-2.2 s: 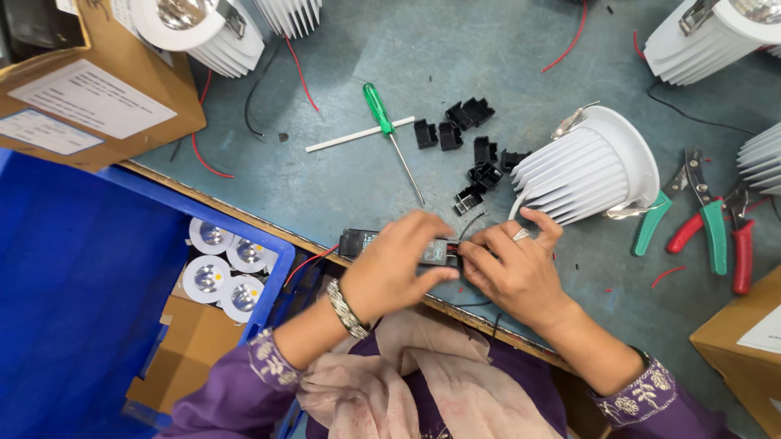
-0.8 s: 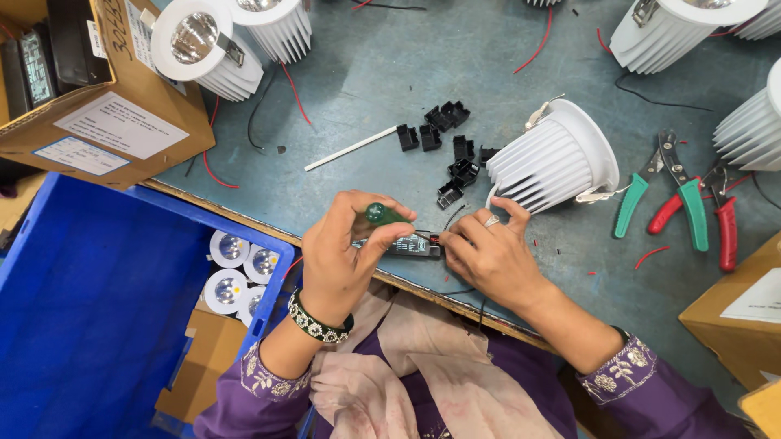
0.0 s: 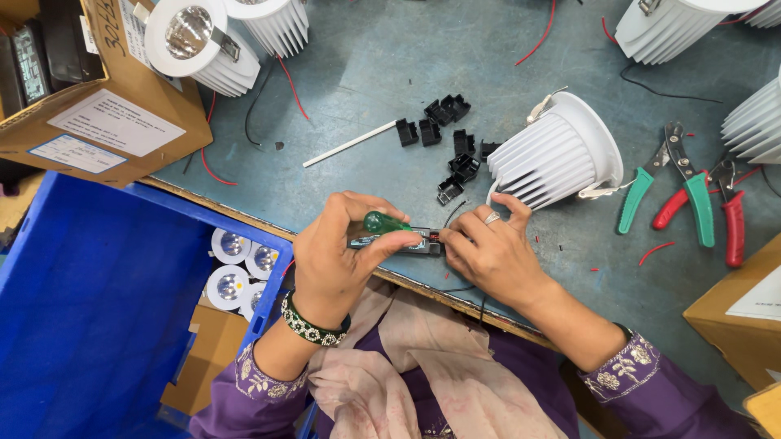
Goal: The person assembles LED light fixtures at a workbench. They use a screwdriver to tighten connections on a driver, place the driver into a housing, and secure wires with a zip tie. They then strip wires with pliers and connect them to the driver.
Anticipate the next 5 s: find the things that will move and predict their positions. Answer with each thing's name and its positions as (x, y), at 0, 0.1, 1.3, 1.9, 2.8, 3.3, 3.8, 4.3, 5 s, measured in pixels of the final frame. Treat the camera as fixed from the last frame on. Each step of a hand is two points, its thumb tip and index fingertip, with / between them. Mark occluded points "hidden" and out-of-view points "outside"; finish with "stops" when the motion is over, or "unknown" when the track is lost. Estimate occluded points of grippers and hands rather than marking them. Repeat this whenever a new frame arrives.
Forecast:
green-handled screwdriver: (390, 226) (392, 225) (398, 234) (397, 234) (421, 256) (424, 251) (427, 252) (428, 253) (399, 246)
white finned LED downlight: (558, 154) (558, 154) (558, 154) (558, 154) (558, 154) (558, 154) (568, 159) (572, 170) (587, 201)
left hand: (415, 234)/(373, 217) (418, 236)/(379, 216) (422, 246)/(407, 226) (422, 245)/(406, 224) (441, 257)/(425, 240) (437, 261)/(423, 241) (436, 262)/(418, 250) (432, 266)/(418, 246) (413, 255)/(395, 233)
right hand: (449, 245)/(445, 237) (449, 245)/(445, 237) (449, 247)/(445, 238) (449, 247)/(447, 239) (452, 247)/(446, 240) (457, 252)/(452, 236) (481, 244)/(470, 243) (460, 244)/(459, 236) (456, 241)/(457, 238)

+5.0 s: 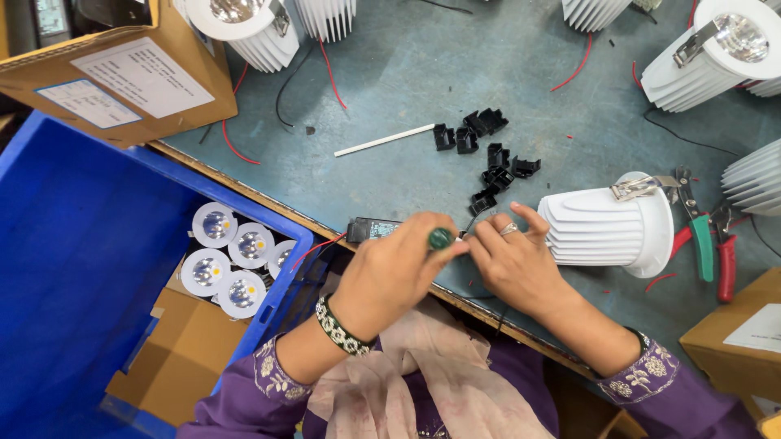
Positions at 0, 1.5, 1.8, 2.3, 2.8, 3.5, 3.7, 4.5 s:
green-handled screwdriver: (443, 239) (394, 134) stops
black rectangular LED driver: (400, 233) (414, 224) (414, 224) (414, 224) (420, 235) (426, 241) stops
black plastic terminal cover: (482, 202) (447, 175) (408, 174) (382, 184) (416, 213) (502, 288) (509, 259) (468, 251)
left hand: (463, 248)/(447, 225) (434, 180)/(426, 171) (400, 168)/(390, 160) (393, 166)/(389, 153) (420, 242)/(428, 225) (467, 298)/(476, 265) (443, 259)/(444, 213) (436, 264)/(444, 227)
right hand: (475, 247)/(476, 244) (457, 334)/(472, 335) unknown

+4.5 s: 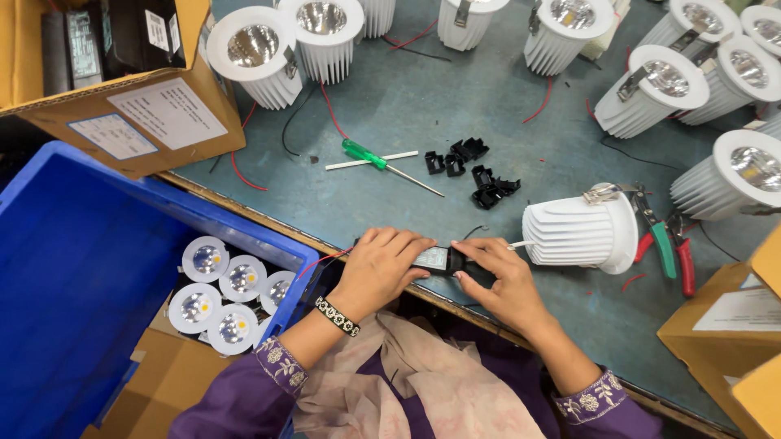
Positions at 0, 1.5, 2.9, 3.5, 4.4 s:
black rectangular LED driver: (417, 256) (416, 250) (441, 283) (445, 293) (446, 308)
black plastic terminal cover: (456, 260) (454, 255) (475, 286) (482, 297) (465, 280)
left hand: (427, 277)/(432, 241) (427, 271)/(432, 236) (437, 292)/(445, 268) (444, 303)/(456, 284) (437, 279)/(454, 292)
right hand: (459, 276)/(455, 243) (448, 270)/(452, 245) (449, 299)/(468, 265) (460, 315)/(479, 282) (485, 299)/(480, 264)

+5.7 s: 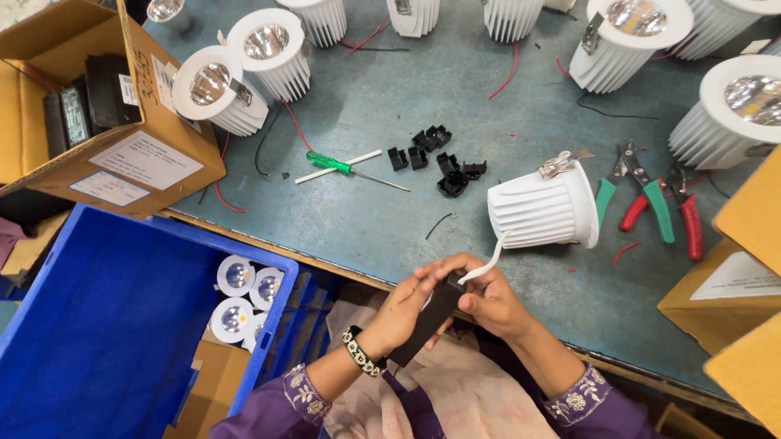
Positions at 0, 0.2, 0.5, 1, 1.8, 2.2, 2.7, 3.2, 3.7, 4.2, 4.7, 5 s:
black rectangular LED driver: (425, 320) (424, 300) (384, 241) (354, 272) (359, 295) outside outside outside outside (266, 421) (263, 423) (271, 412)
white finned LED downlight: (544, 205) (544, 205) (544, 205) (531, 211) (338, 206) outside (194, 419) (245, 402) (272, 401) (267, 386) (268, 400) (272, 388)
black plastic terminal cover: (450, 288) (453, 279) (427, 248) hidden hidden hidden hidden hidden hidden hidden hidden hidden
left hand: (430, 272)/(451, 286) (434, 274)/(439, 268) (429, 243)/(419, 219) (538, 270)/(550, 152) (370, 299)/(248, 199) outside (201, 423)/(163, 404) (255, 424)/(238, 393) (280, 417)/(270, 393) (282, 393)/(261, 384) (265, 407)/(247, 393) (267, 394)/(256, 381)
right hand: (465, 301)/(438, 272) (482, 288)/(463, 253) (520, 284)/(515, 277) (547, 266)/(541, 263) (556, 243)/(539, 235) (442, 244)/(438, 237) (252, 267)/(232, 228) (246, 247)/(228, 207) (248, 246)/(220, 208) (253, 246)/(227, 208) (247, 250)/(226, 211) (245, 252)/(225, 212)

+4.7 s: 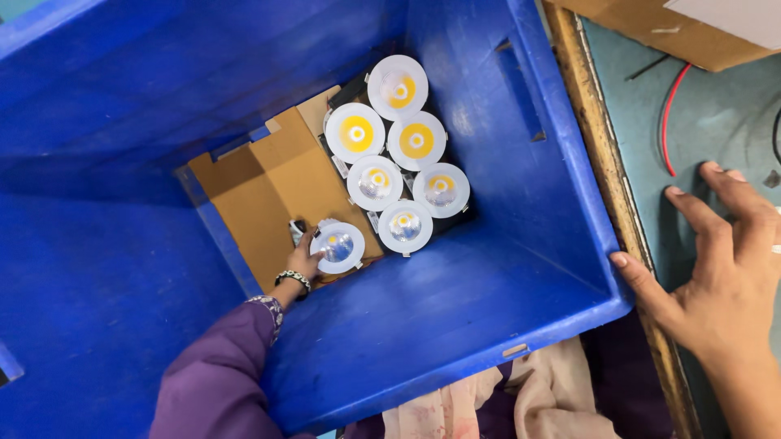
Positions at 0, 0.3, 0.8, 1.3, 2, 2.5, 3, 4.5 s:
black rectangular LED driver: (298, 233) (311, 231) (314, 230) (312, 232) (316, 240) (343, 267) (342, 261) (366, 253)
white finned LED downlight: (337, 246) (350, 241) (353, 234) (352, 237) (355, 230) stops
left hand: (329, 247)/(319, 217) (341, 241)/(334, 214) (344, 236)/(334, 210) (347, 234)/(338, 209) (333, 247)/(298, 235) (377, 273)/(374, 278) (358, 258)/(327, 234) (354, 251)/(350, 241)
right hand: (615, 250)/(682, 192) (614, 252)/(680, 194) (616, 255)/(685, 196) (617, 256)/(686, 197) (628, 263)/(706, 205) (622, 267)/(694, 207) (625, 281)/(706, 226) unknown

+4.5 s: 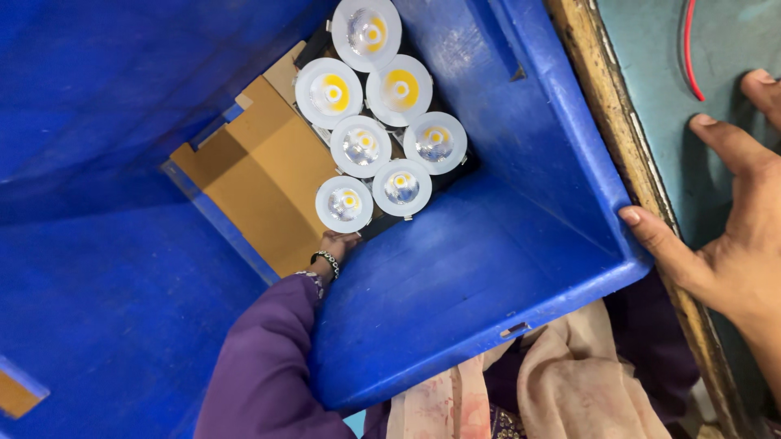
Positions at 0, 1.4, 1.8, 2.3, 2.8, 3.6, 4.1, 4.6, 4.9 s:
left hand: (354, 229)/(350, 220) (330, 295)/(325, 262) (446, 303)/(448, 267) (541, 254)/(546, 233) (590, 211)/(591, 202) (587, 233)/(574, 227) (593, 252)/(591, 249) (633, 280)/(620, 263) (763, 356)/(749, 338)

